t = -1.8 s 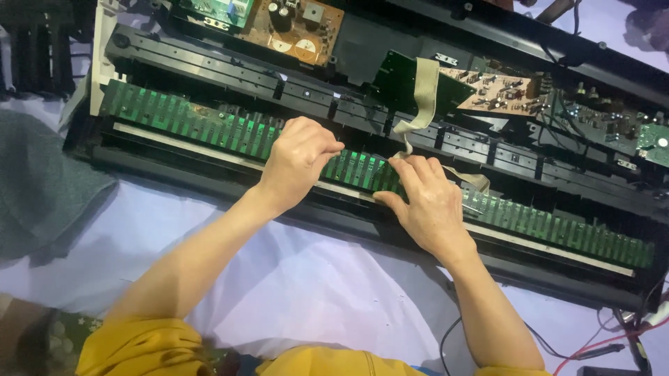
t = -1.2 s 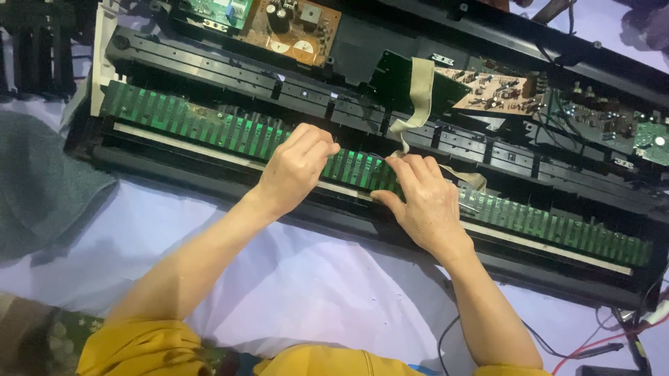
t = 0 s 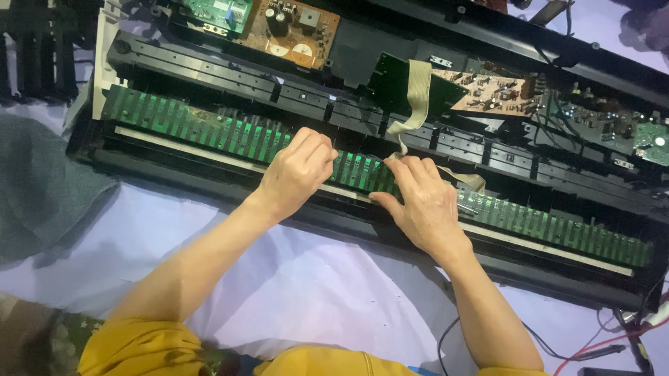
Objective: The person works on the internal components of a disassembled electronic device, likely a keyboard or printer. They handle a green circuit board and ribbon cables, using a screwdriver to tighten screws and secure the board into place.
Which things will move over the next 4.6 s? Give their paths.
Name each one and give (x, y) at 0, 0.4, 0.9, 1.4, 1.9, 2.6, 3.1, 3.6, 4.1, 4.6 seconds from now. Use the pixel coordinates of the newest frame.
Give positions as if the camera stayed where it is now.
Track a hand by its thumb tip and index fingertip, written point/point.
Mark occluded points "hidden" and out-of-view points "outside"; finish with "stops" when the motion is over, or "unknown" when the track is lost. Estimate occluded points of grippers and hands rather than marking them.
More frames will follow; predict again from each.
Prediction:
small screwdriver with yellowish handle: (464, 210) (464, 209) (464, 209) (464, 208) (463, 208) (465, 207) (467, 206) (420, 161) (394, 154) (364, 167)
left hand: (331, 149)/(324, 161) (332, 148)/(330, 152) (340, 152)/(335, 154) (326, 144)/(327, 149) (337, 153)/(339, 158) (353, 174)/(354, 181) (359, 175)/(358, 183) (349, 176)/(358, 163) (351, 183)/(358, 157) (350, 178)/(350, 169)
right hand: (373, 193)/(387, 164) (373, 192)/(388, 163) (373, 192)/(388, 163) (373, 193)/(387, 163) (372, 192)/(386, 163) (372, 192)/(387, 164) (375, 194)/(388, 164) (425, 153)/(404, 154) (384, 148)/(375, 148) (360, 168)/(343, 134)

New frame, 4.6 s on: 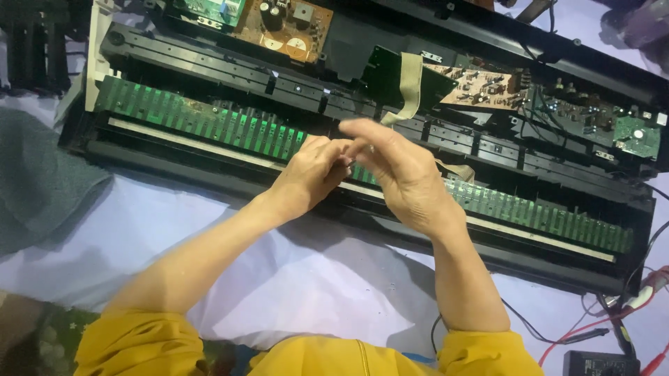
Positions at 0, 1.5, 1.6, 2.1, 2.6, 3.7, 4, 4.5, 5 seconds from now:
left hand: (345, 169)/(345, 160) (348, 169)/(348, 161) (348, 170)/(347, 161) (344, 162)/(356, 149) (340, 165)/(355, 154) (346, 172)/(351, 161) (346, 172)/(344, 167) stops
right hand: (357, 154)/(340, 120) (348, 151)/(360, 148) (353, 161)/(339, 144) (351, 148)/(360, 115) (348, 157)/(355, 142) (354, 156)/(343, 139) (346, 150)/(357, 142) (347, 150)/(355, 134) (351, 156)/(346, 140)

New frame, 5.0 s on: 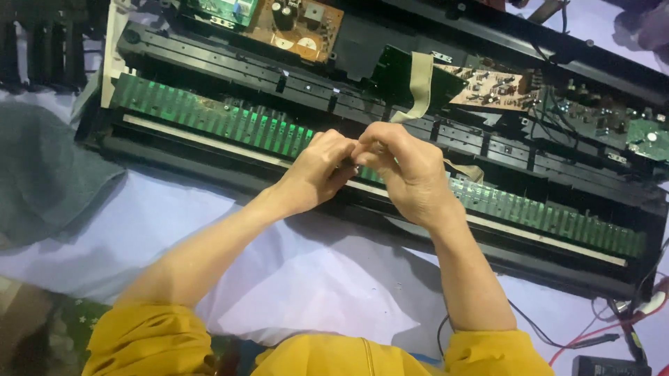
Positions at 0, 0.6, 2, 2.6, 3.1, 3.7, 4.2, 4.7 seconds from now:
small screwdriver with yellowish handle: (368, 153) (367, 149) (361, 160) (372, 148) (382, 145) (365, 162) (367, 157) (375, 148)
left hand: (358, 174)/(352, 163) (354, 171)/(356, 161) (358, 169)/(354, 160) (354, 177)/(359, 161) (349, 171)/(361, 153) (353, 176)/(353, 164) stops
right hand: (360, 153)/(355, 137) (359, 152)/(352, 123) (363, 164)/(345, 145) (371, 150)/(361, 130) (366, 142)/(378, 134) (364, 158)/(351, 148) (374, 154)/(353, 137) (362, 145)/(368, 126)

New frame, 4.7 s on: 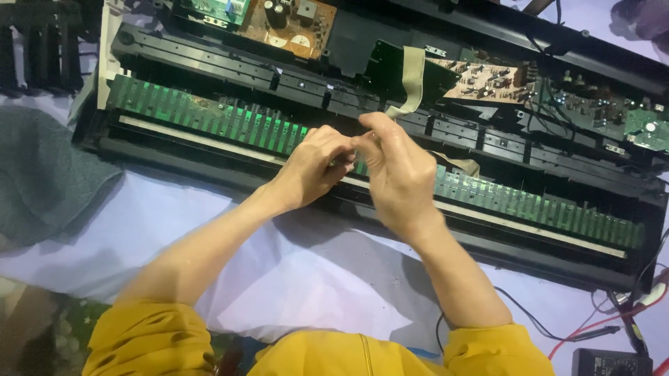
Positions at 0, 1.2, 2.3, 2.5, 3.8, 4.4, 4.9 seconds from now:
small screwdriver with yellowish handle: (368, 141) (374, 138) (360, 148) (352, 152) hidden hidden hidden
right hand: (356, 138)/(360, 119) (365, 141)/(369, 132) (379, 110)/(355, 134) (366, 101)/(356, 142) (335, 106)/(314, 133) (343, 103)/(322, 133) (322, 129)/(323, 167)

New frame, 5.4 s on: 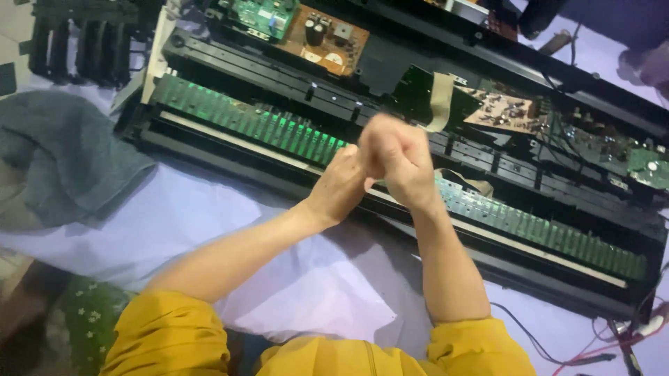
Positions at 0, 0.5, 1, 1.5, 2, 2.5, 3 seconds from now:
small screwdriver with yellowish handle: hidden hidden hidden (390, 168) (384, 165) (378, 164) (386, 138)
right hand: (370, 124)/(357, 159) (403, 106)/(376, 124) (409, 108)/(379, 141) (409, 105)/(385, 121) (377, 119)/(361, 121) (373, 144)/(386, 155) (370, 142)/(386, 143)

